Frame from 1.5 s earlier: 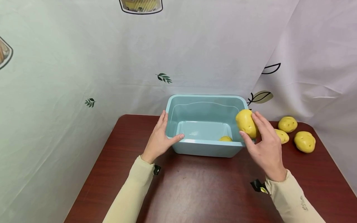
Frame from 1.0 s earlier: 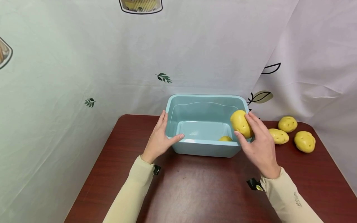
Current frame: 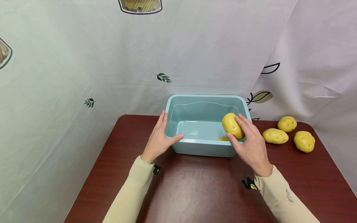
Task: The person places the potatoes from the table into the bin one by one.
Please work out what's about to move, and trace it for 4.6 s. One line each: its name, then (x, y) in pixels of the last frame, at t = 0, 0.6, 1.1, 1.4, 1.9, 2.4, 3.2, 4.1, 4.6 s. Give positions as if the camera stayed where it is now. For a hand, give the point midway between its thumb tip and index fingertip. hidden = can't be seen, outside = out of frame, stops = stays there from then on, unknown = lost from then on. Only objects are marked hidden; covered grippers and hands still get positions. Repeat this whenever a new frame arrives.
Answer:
plump yellow potato: (233, 126) (231, 129) (230, 136) stops
right hand: (231, 127) (230, 126) (233, 126) (237, 126) (244, 125) (250, 125) (259, 124) (264, 126) (266, 128)

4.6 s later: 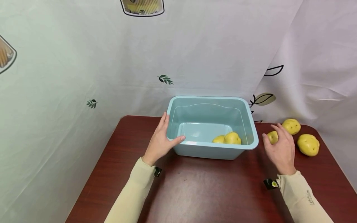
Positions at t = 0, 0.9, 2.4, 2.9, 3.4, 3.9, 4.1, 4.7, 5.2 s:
right hand: (269, 131) (271, 133) (273, 138) (275, 139) (273, 139) (274, 138) stops

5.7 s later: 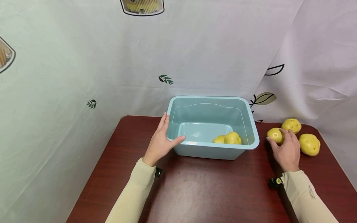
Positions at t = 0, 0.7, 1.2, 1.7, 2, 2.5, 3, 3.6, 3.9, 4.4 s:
oblong yellow potato: (276, 135) (275, 133) (275, 132) (275, 131) (275, 131) (275, 129) (275, 128) (275, 126) stops
right hand: (277, 135) (276, 133) (276, 132) (274, 131) (274, 131) (274, 130) (274, 129) (273, 128) stops

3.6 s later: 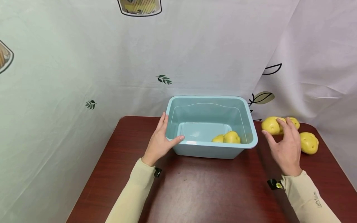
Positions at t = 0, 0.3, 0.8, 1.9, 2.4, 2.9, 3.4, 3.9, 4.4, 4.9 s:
oblong yellow potato: (273, 125) (273, 125) (272, 123) (271, 120) (268, 120) (265, 120) (260, 121) (255, 123) (252, 123) (249, 124)
right hand: (271, 127) (270, 127) (270, 125) (269, 122) (265, 123) (261, 123) (257, 124) (252, 127) (248, 128) (245, 128)

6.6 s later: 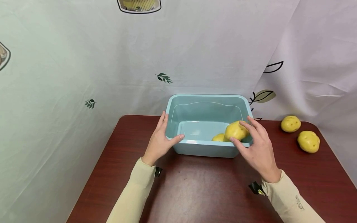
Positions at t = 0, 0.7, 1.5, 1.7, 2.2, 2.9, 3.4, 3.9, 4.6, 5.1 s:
oblong yellow potato: (237, 131) (224, 139) stops
right hand: (236, 133) (242, 130) (250, 129) (252, 129) (256, 129) (262, 128) (265, 128) (269, 127) (273, 129) (276, 130)

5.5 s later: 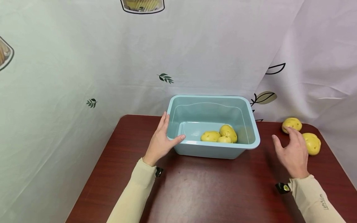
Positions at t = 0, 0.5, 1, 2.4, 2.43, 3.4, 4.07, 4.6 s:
right hand: (280, 132) (287, 132) (294, 135) (305, 138) (305, 138) (310, 139) stops

